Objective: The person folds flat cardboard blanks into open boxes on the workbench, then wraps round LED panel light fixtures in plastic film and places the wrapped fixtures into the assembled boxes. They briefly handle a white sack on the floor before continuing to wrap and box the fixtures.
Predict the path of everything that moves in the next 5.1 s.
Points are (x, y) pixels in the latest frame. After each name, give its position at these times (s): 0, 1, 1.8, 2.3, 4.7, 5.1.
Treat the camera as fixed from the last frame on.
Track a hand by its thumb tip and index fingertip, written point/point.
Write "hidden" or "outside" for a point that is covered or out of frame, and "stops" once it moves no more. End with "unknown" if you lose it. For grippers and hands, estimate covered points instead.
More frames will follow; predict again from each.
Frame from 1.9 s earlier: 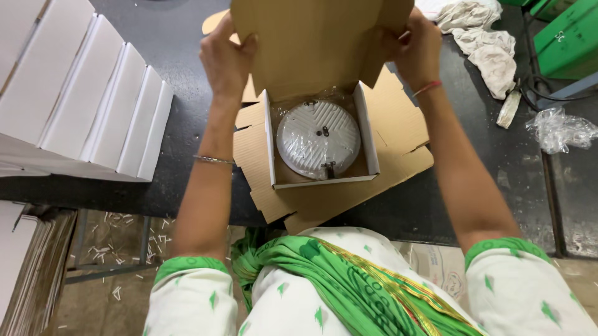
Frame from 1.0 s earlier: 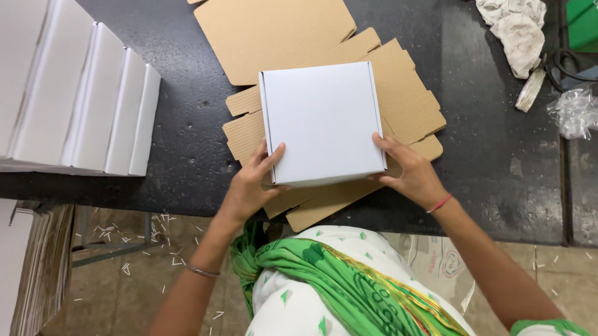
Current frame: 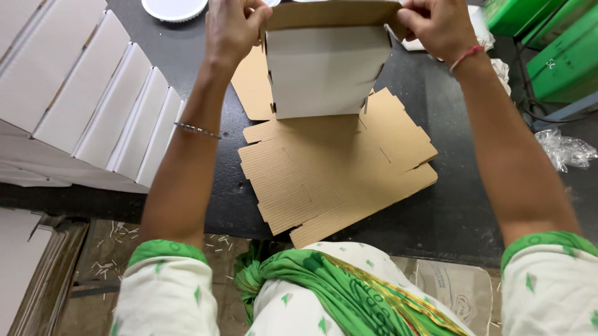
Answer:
white cardboard box with LED fixture: (325, 63) (327, 73) (329, 75) (325, 78) outside hidden
brown and white foldable box blank: (327, 154) (327, 154) (327, 154) (327, 154) (327, 154) (297, 134)
stack of flat cardboard blanks: (327, 159) (327, 159) (327, 159) (327, 159) (327, 159) (299, 139)
right hand: (401, 14)/(401, 12) (403, 28)/(405, 34) (375, 86)/(374, 78) (372, 111)/(380, 110) (20, 14)/(36, 5) (339, 92)/(363, 82)

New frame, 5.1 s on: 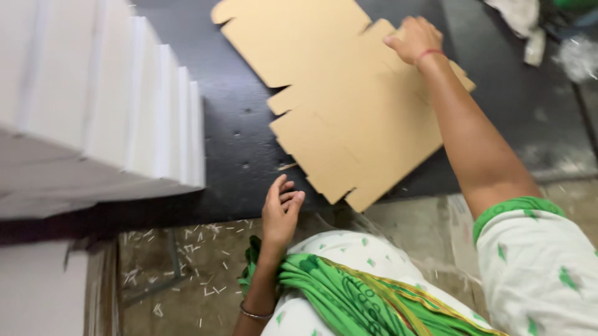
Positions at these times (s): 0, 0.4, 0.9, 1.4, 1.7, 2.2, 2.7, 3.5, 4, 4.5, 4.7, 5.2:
brown and white foldable box blank: (346, 89) (365, 99) (392, 114) (414, 115) (407, 109) (396, 106) (405, 110) (397, 104) (403, 109) (401, 109) (411, 114) (410, 112)
stack of flat cardboard blanks: (346, 93) (370, 104) (406, 119) (435, 122) (429, 117) (349, 148) stops
left hand: (301, 192)/(284, 174) (296, 173)/(282, 147) (309, 170)/(289, 158) (301, 162)/(290, 158) (302, 171)/(286, 163) (360, 175)/(350, 156) (365, 122)/(341, 113) (367, 92)/(358, 83) (305, 66)/(314, 68) (392, 213)/(379, 190) (397, 200)/(394, 179) (396, 176)/(395, 139)
right hand: (374, 33)/(398, 16) (458, 103)/(470, 92) (476, 155)/(494, 139) (516, 143)/(526, 122) (488, 142)/(481, 136) (460, 157)/(462, 142) (459, 104)/(437, 104) (403, 92)/(410, 76) (475, 52)/(444, 70) (446, 207)/(442, 190) (430, 211)/(432, 187) (391, 218)/(379, 190)

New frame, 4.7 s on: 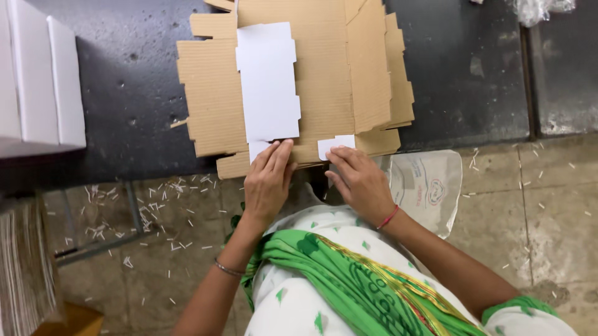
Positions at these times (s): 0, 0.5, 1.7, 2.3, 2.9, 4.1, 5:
brown and white foldable box blank: (308, 65) (310, 63) (292, 52) (293, 61) (294, 74) (295, 73) (300, 72)
left hand: (293, 164)/(287, 142) (294, 138)/(278, 96) (215, 7)/outside (193, 1)/(236, 25) (187, 24)/(227, 43) (212, 66)/(225, 26) (244, 70)/(236, 37)
right hand: (325, 177)/(328, 151) (306, 182)/(290, 152) (312, 145)/(297, 139) (310, 149)/(292, 140) (389, 29)/(385, 30) (327, 145)/(304, 137) (302, 156)/(273, 136)

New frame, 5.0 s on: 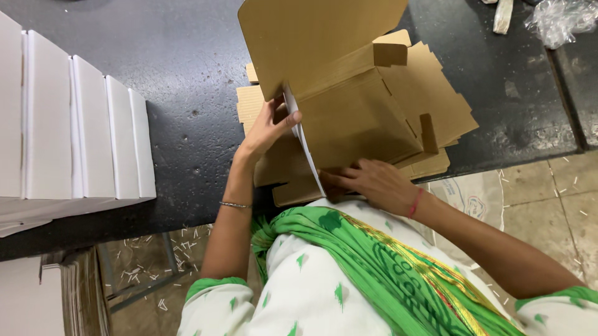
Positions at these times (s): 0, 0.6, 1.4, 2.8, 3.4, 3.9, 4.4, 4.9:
brown and white foldable box blank: (350, 112) (351, 107) (361, 98) (350, 84) (350, 102) (358, 86) (355, 86) (361, 82)
left hand: (299, 116)/(284, 86) (298, 105)/(280, 90) (340, 163)/(350, 131) (331, 148)/(327, 135) (343, 175)/(348, 169) (329, 146)/(331, 128) (313, 128)/(313, 124) (361, 147)/(338, 138)
right hand: (358, 190)/(328, 173) (350, 196)/(356, 159) (381, 135)/(386, 108) (350, 160)/(359, 153) (451, 156)/(436, 129) (402, 161)/(397, 143) (415, 131)/(410, 125) (426, 123)/(417, 115)

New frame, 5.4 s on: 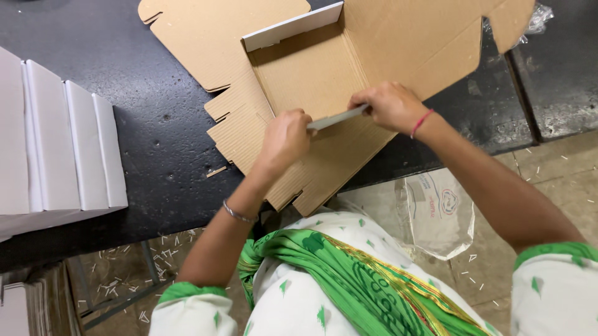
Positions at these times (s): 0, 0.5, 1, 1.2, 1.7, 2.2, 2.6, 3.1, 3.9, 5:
brown and white foldable box blank: (313, 75) (316, 69) (313, 72) (323, 85) (476, 89) (499, 87) (503, 45) outside stops
brown and white foldable box blank: (238, 107) (238, 107) (238, 107) (238, 107) (281, 94) (276, 90) (286, 79) (263, 91) (294, 89) (308, 77)
stack of flat cardboard blanks: (238, 112) (238, 112) (238, 112) (238, 112) (285, 100) (282, 96) (291, 86) (267, 97) hidden (207, 110)
left hand: (310, 130)/(307, 127) (308, 108)/(300, 77) (309, 106)/(304, 108) (317, 118)/(311, 113) (343, 179)/(345, 139) (287, 176)/(278, 158) (253, 176)/(232, 169) (190, 168)/(171, 162) (234, 173)/(231, 159) (261, 69)/(240, 52)
right hand: (368, 109)/(352, 108) (350, 97)/(339, 69) (337, 106)/(332, 96) (335, 112)/(330, 106) (471, 110)/(480, 94) (424, 127)/(431, 117) (495, 93)/(496, 79) (386, 108)/(396, 89) (398, 117)/(391, 110) (340, 51)/(352, 39)

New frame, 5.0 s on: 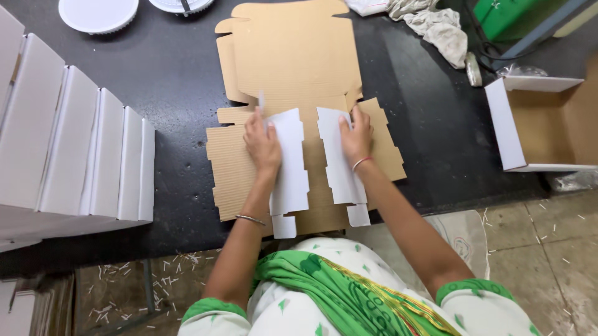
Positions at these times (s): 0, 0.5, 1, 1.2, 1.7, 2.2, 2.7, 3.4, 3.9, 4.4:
brown and white foldable box blank: (310, 131) (303, 134) (306, 141) (306, 141) (310, 146) (314, 141) (317, 133) (318, 115) (322, 127) (327, 126)
left hand: (273, 121)/(258, 107) (269, 106)/(270, 118) (176, 177)/(196, 174) (247, 258)/(242, 247) (305, 243)/(300, 230) (281, 237)/(259, 230) (291, 207)/(286, 192) (247, 81)/(268, 88) (250, 103)/(260, 105) (284, 126)/(264, 116)
right hand: (338, 112)/(349, 103) (329, 104)/(331, 108) (421, 126)/(397, 134) (397, 214)/(389, 209) (333, 255)/(332, 222) (345, 249)/(344, 221) (338, 244)/(332, 217) (347, 192)/(339, 187) (343, 194)/(336, 187) (331, 201)/(317, 194)

